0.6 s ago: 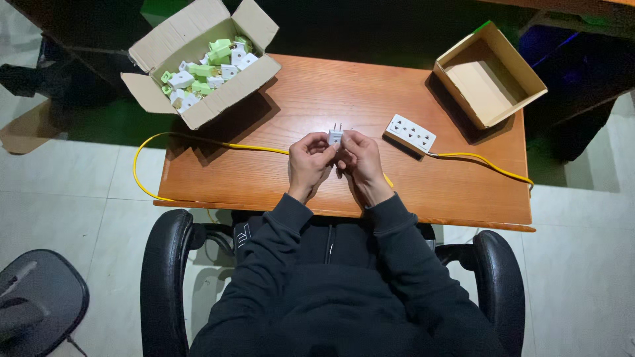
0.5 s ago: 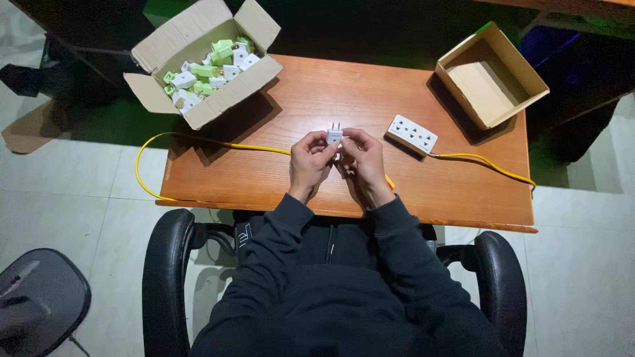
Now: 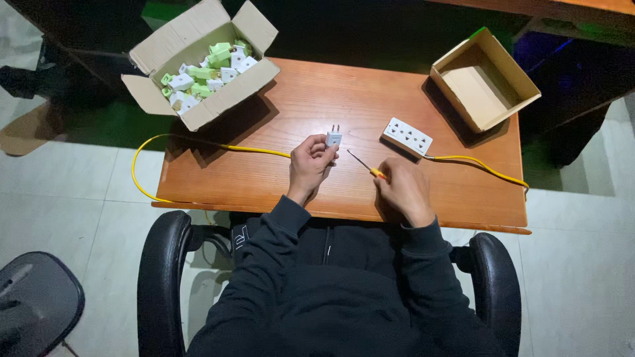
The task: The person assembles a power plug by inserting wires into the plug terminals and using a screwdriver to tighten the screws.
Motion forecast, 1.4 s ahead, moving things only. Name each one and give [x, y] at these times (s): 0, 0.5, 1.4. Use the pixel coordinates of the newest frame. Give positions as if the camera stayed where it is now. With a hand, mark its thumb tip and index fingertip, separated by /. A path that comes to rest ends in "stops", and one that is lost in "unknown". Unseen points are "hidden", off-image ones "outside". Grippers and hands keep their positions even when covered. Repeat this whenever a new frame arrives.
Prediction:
screwdriver with yellow and orange handle: [373, 171] [367, 160] [363, 161]
right hand: [377, 181]/[383, 175] [371, 164]/[371, 158] [362, 166]/[358, 159]

